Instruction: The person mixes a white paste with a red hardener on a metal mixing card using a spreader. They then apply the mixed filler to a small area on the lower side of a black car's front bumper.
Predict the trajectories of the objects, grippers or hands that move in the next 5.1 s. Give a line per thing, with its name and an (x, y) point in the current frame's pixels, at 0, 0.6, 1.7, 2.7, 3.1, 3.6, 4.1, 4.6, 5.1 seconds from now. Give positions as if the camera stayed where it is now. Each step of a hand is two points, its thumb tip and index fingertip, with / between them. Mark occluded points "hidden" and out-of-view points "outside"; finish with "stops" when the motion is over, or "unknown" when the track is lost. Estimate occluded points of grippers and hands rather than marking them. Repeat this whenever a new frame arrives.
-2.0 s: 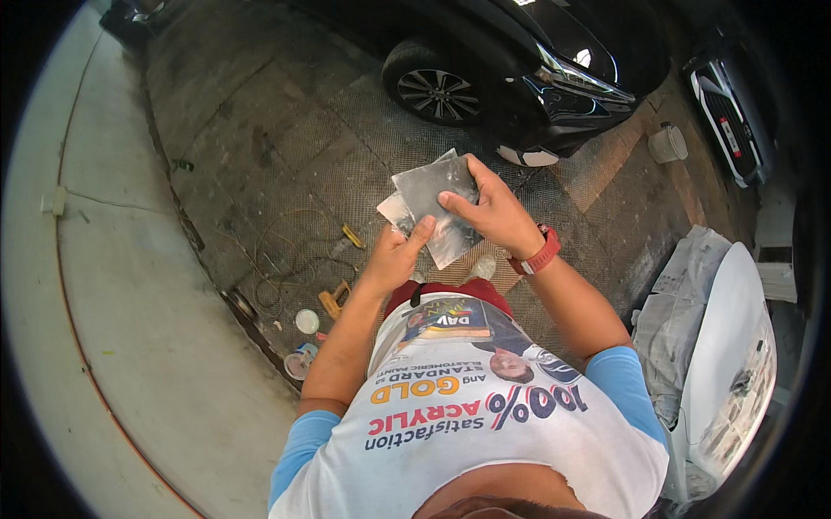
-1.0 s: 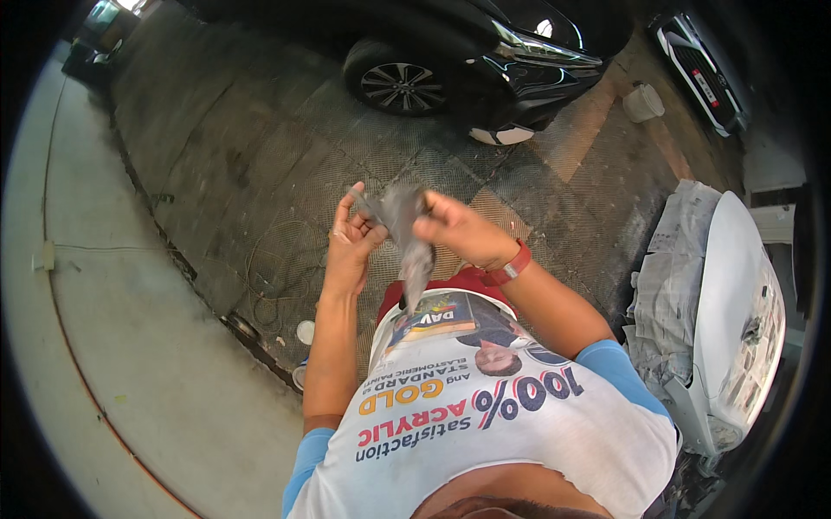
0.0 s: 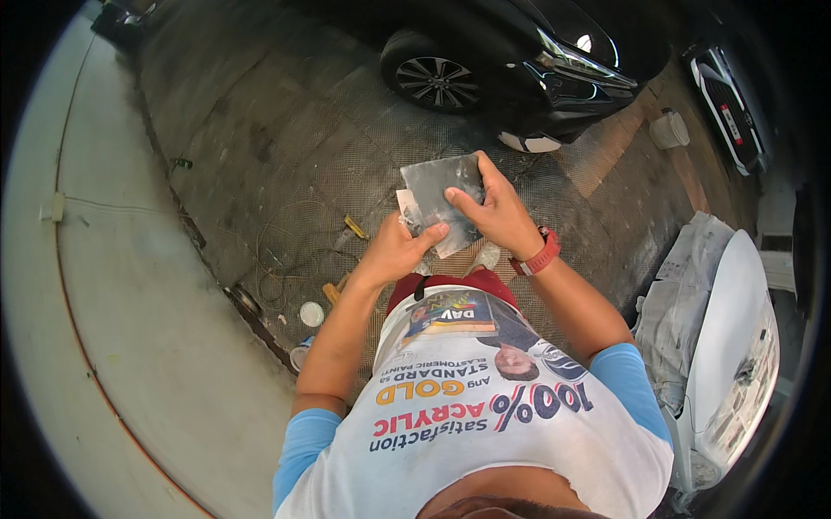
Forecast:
thin rectangular metal spreader: (409, 210) (435, 219) (413, 213) (392, 233) (394, 239) (411, 201) (495, 201) (611, 199) (683, 223)
thin rectangular metal spreader: (444, 201) (439, 156) (483, 169) (433, 202) (428, 208) (435, 258) (553, 192) (630, 236) (696, 249)
left hand: (445, 228)/(445, 213) (399, 201)/(418, 192) (427, 239)/(411, 185) (415, 246)/(409, 223) (423, 245)/(415, 226) (421, 230)/(411, 198) (507, 219)/(496, 212) (622, 214)/(613, 189) (684, 237)/(679, 234)
right hand: (449, 195)/(458, 175) (485, 159)/(468, 156) (485, 153)/(500, 139) (434, 205)/(444, 176) (432, 202)/(446, 179) (442, 242)/(437, 220) (551, 184)/(556, 181) (646, 229)/(631, 214) (697, 243)/(696, 244)

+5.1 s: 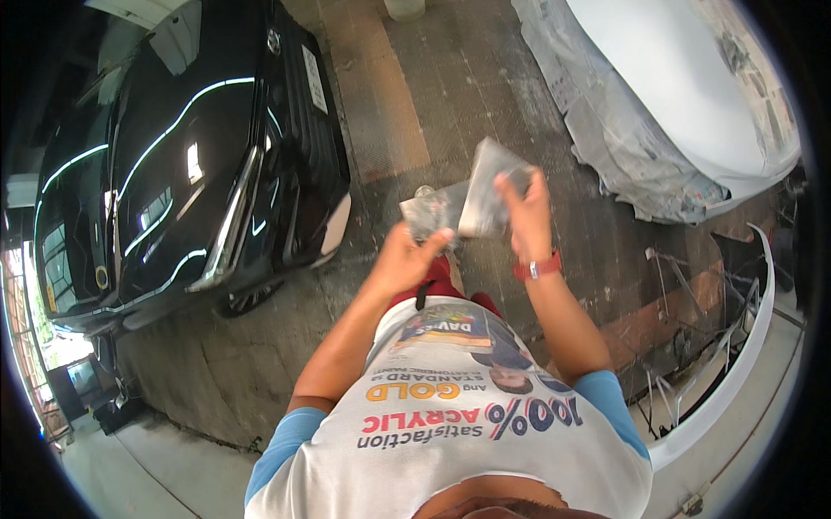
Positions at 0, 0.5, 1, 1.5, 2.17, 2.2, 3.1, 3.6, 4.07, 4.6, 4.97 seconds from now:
thin rectangular metal spreader: (434, 211) (447, 47) outside (350, 22) (318, 22) (317, 21) (339, 14) outside outside outside outside
thin rectangular metal spreader: (496, 188) (501, 21) outside (525, 29) outside outside outside outside outside outside outside
left hand: (450, 233)/(450, 222) (448, 49)/(447, 53) outside (356, 20)/(350, 24) (321, 19)/(319, 24) (321, 18)/(320, 23) (342, 9)/(337, 17) outside outside outside outside
right hand: (485, 188)/(491, 175) (499, 13)/(509, 13) outside (520, 28)/(523, 31) outside outside outside outside outside outside outside

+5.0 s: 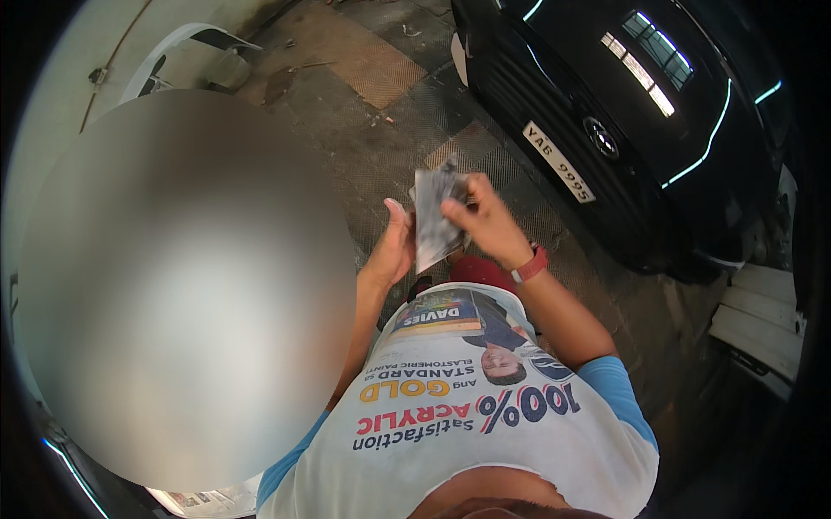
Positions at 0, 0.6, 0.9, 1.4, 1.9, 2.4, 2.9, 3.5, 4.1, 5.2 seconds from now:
thin rectangular metal spreader: (415, 199) (367, 95) (349, 71) (241, 106) (280, 86) (270, 106) (253, 101) (258, 82) (263, 63) (265, 75)
thin rectangular metal spreader: (440, 217) (420, 56) (367, 44) (300, 64) (303, 65) (289, 72) (283, 64) (286, 57) (254, 53) (277, 59)
left hand: (416, 206)/(435, 204) (370, 100)/(378, 97) (359, 76)/(368, 81) (249, 102)/(250, 108) (287, 83)/(279, 103) (267, 103)/(268, 115) (268, 89)/(254, 109) (260, 62)/(255, 81) (266, 55)/(267, 66) (275, 56)/(276, 63)
right hand: (450, 202)/(452, 184) (414, 53)/(416, 52) (365, 40)/(369, 38) (286, 56)/(282, 60) (295, 63)/(283, 71) (287, 65)/(296, 67) (267, 57)/(261, 60) (269, 54)/(264, 68) (249, 49)/(249, 55) (262, 51)/(259, 57)

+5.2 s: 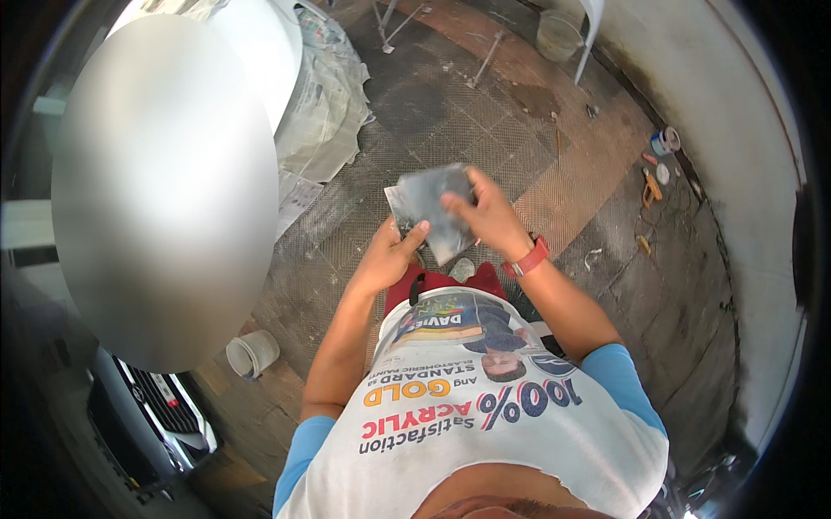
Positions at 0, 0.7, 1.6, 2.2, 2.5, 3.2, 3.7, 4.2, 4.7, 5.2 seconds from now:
thin rectangular metal spreader: (399, 208) (425, 179) (517, 87) (610, 140) (652, 127) (708, 205) (729, 271) (741, 273) (745, 234) (740, 241)
thin rectangular metal spreader: (439, 208) (488, 186) (586, 180) (685, 163) (673, 145) (709, 207) (739, 234) (746, 233) (743, 212) (747, 227)
left hand: (426, 220)/(429, 209) (427, 195)/(420, 183) (513, 78)/(504, 64) (618, 129)/(607, 133) (663, 117)/(662, 131) (714, 186)/(709, 196) (737, 233)/(738, 234) (744, 235)/(742, 240) (747, 208)/(736, 222) (746, 220)/(745, 228)
right hand: (456, 181)/(458, 167) (498, 220)/(492, 195) (600, 170)/(598, 169) (683, 173)/(685, 176) (674, 162)/(672, 159) (707, 228)/(705, 226) (735, 281)/(732, 289) (744, 269)/(740, 281) (748, 233)/(745, 243) (745, 253)/(741, 248)

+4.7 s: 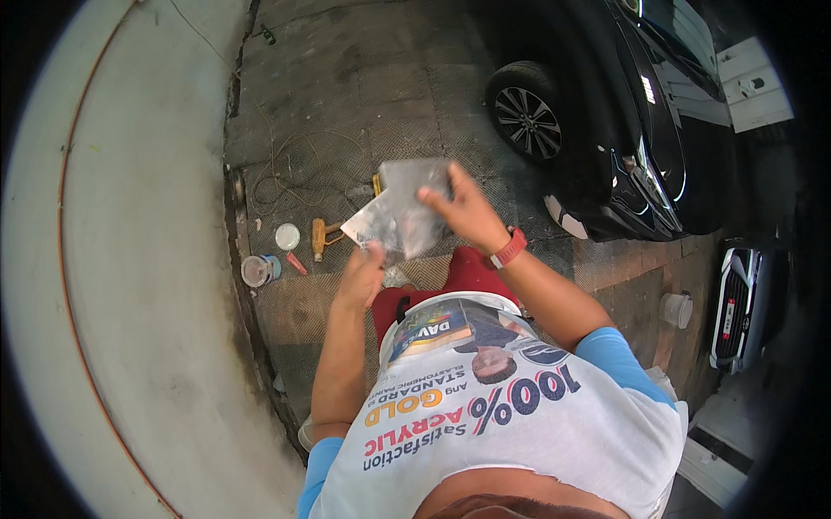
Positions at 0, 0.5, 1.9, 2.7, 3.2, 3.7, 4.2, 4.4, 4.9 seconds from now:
thin rectangular metal spreader: (418, 199) (446, 202) (439, 194) (449, 161) (434, 181) (436, 149) (430, 139) (416, 153) (462, 111)
thin rectangular metal spreader: (375, 227) (387, 199) (431, 136) (405, 160) (460, 224) (366, 172) (435, 209) (432, 220) (426, 146)
left hand: (377, 237)/(392, 215) (392, 218)/(387, 197) (417, 186)/(414, 156) (437, 178)/(433, 163) (444, 206)/(437, 195) (377, 181)/(366, 172) (421, 211)/(414, 194) (404, 201)/(396, 187) (389, 180)/(375, 165)
right hand: (414, 198)/(421, 181) (454, 178)/(442, 185) (447, 183)/(439, 161) (464, 142)/(468, 128) (442, 171)/(450, 147) (466, 182)/(448, 156) (441, 166)/(437, 176) (428, 175)/(431, 189) (461, 136)/(447, 144)

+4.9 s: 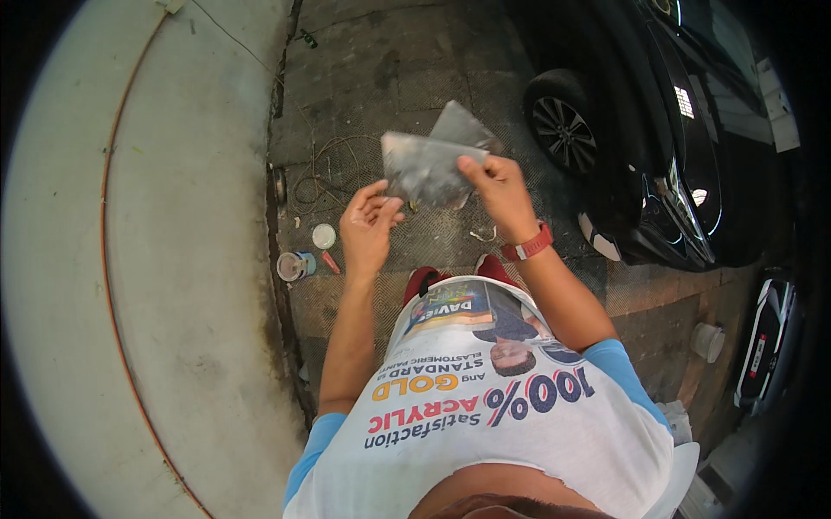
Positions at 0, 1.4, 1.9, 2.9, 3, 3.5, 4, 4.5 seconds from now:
thin rectangular metal spreader: (465, 134) (491, 173) (457, 154) (376, 148) (380, 144) (474, 156) (442, 180) (437, 186)
thin rectangular metal spreader: (428, 170) (374, 170) (423, 192) (405, 167) (399, 165) (375, 172) (401, 203) (398, 198)
left hand: (394, 201)/(384, 185) (355, 180)/(353, 169) (415, 186)/(417, 167) (394, 185)/(397, 170) (393, 185)/(395, 168) (373, 196)/(366, 175) (426, 216)/(430, 200) (383, 205)/(419, 183)
right hand: (462, 160)/(451, 167) (483, 161)/(487, 151) (455, 154)/(460, 140) (457, 163)/(445, 156) (466, 162)/(450, 158) (494, 154)/(509, 129) (462, 159)/(466, 144) (448, 171)/(448, 157)

